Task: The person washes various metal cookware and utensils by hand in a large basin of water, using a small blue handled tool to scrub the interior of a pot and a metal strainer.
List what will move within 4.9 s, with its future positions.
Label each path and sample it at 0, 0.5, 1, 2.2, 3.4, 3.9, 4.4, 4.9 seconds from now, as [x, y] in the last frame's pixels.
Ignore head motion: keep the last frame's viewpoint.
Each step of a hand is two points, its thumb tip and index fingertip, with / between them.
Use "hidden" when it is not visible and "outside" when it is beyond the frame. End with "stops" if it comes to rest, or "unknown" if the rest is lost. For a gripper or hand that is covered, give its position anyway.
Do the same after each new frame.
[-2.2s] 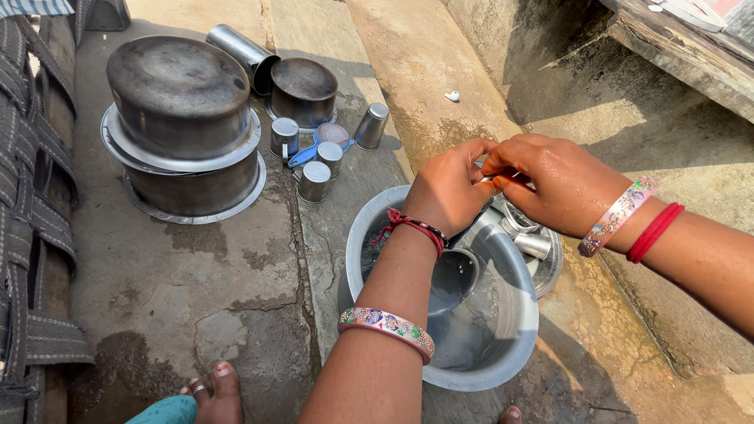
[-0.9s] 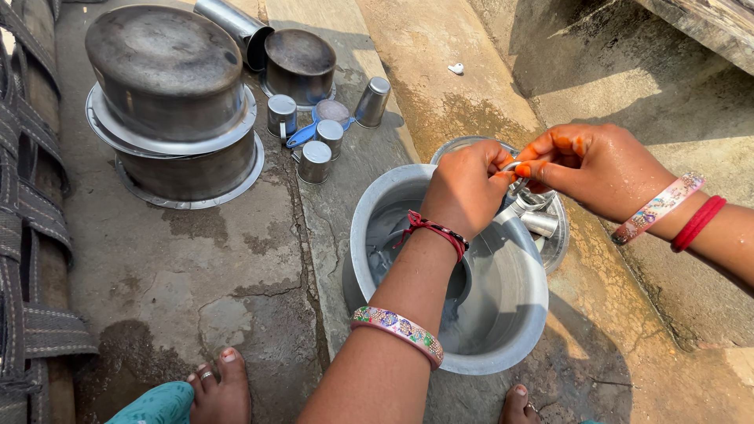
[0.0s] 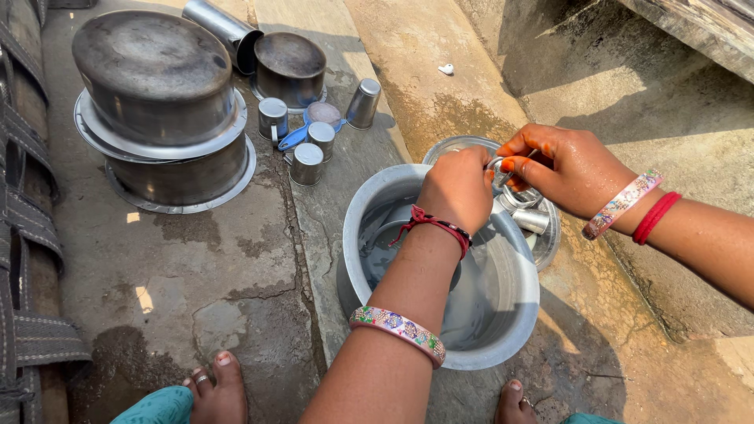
small metal saucepan with blue handle: [424, 265] [439, 258] [413, 257] [415, 257] [427, 260] stops
left hand: [489, 174]/[481, 170] [486, 178]/[476, 174] [485, 169]/[474, 172] [503, 178]/[481, 182] [479, 184]/[482, 182] [491, 183]/[478, 188] [486, 181]/[476, 184] [485, 186]/[481, 183]
right hand: [511, 164]/[506, 161] [503, 170]/[493, 159] [504, 181]/[483, 140] [509, 175]/[484, 155] [495, 176]/[474, 158] [498, 179]/[471, 156] stops

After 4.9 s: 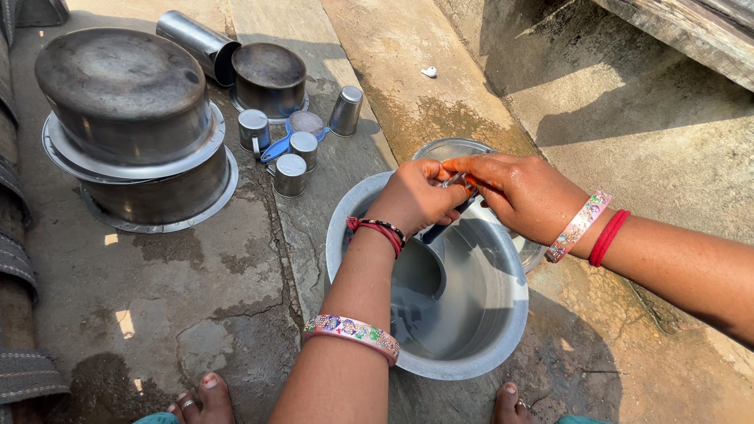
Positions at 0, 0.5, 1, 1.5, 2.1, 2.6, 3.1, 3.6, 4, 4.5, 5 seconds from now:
small metal saucepan with blue handle: [412, 271] [413, 274] [415, 270] [409, 270] [423, 260] [412, 255] [407, 249] [396, 245] [398, 247] [397, 257] [444, 272]
left hand: [466, 191]/[463, 188] [458, 184]/[455, 192] [468, 194]/[464, 191] [454, 198]/[465, 185] [465, 218]/[453, 190] [437, 235]/[422, 222] [423, 237]/[413, 222] [426, 240]/[422, 227] [420, 242]/[397, 208] [428, 225]/[414, 215] [455, 215]/[428, 224]
right hand: [478, 188]/[448, 164] [479, 186]/[448, 163] [484, 189]/[453, 164] [475, 187]/[451, 163] [466, 205]/[452, 170] [459, 217]/[456, 199] [439, 164]/[418, 152] [459, 272]/[447, 279] [460, 187]/[434, 199] [398, 288]/[400, 271] [471, 231]/[464, 246]

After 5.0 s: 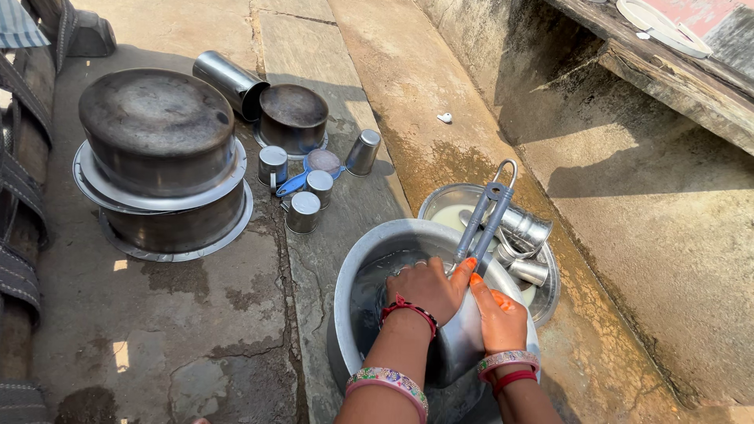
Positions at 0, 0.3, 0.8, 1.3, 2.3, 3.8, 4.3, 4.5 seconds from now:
small metal saucepan with blue handle: [451, 330] [457, 315] [450, 293] [428, 324] [442, 345] [452, 352] stops
left hand: [465, 275]/[437, 280] [420, 248]/[415, 272] [403, 262]/[404, 271] [447, 277]/[429, 271] [413, 319]/[415, 300] [417, 318]/[419, 313] [418, 314]/[422, 310] [417, 311]/[423, 307]
right hand: [480, 288]/[473, 303] [514, 277]/[503, 277] [517, 285]/[492, 290] [424, 303]/[422, 286] [406, 329]/[402, 323] [431, 313]/[429, 312] [432, 319]/[426, 316] [421, 321]/[417, 317]

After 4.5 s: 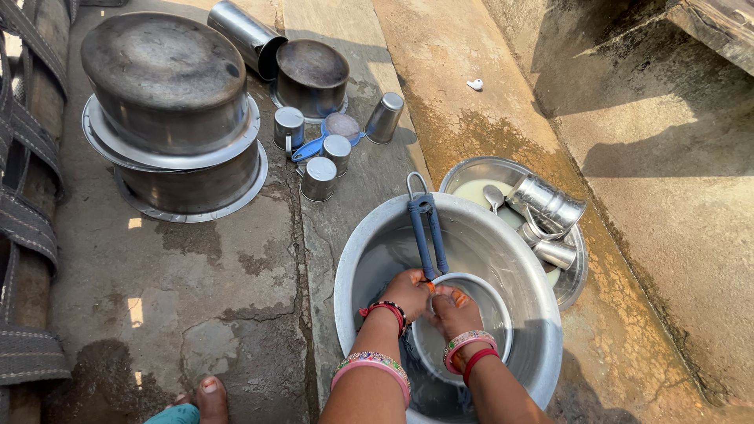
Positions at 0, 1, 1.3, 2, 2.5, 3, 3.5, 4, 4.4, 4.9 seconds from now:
right hand: [433, 295]/[430, 291] [443, 287]/[439, 286] [437, 288]/[436, 285] [439, 289]/[439, 285] [438, 289]/[437, 284] [436, 291]/[437, 288] [436, 288]/[437, 285] [434, 285]/[432, 281] [436, 285]/[433, 278] [413, 332]/[405, 314]

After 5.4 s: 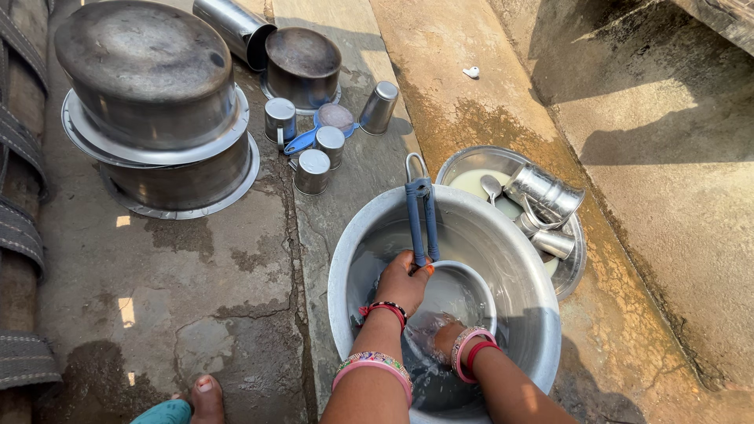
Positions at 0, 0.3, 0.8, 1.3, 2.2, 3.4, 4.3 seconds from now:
small metal saucepan with blue handle: [449, 311] [450, 308] [447, 310] [445, 331] [448, 330] [444, 333] [442, 328]
left hand: [430, 266]/[428, 264] [428, 264]/[426, 261] [426, 259]/[423, 259] [405, 233]/[422, 248] [426, 251]/[427, 263] [433, 249]/[434, 260] [430, 245]/[429, 258]
right hand: [441, 356]/[438, 349] [431, 324]/[428, 302] [418, 291]/[409, 303] [444, 236]/[434, 246] [429, 290]/[424, 289] [417, 297]/[417, 293] [436, 283]/[432, 285]

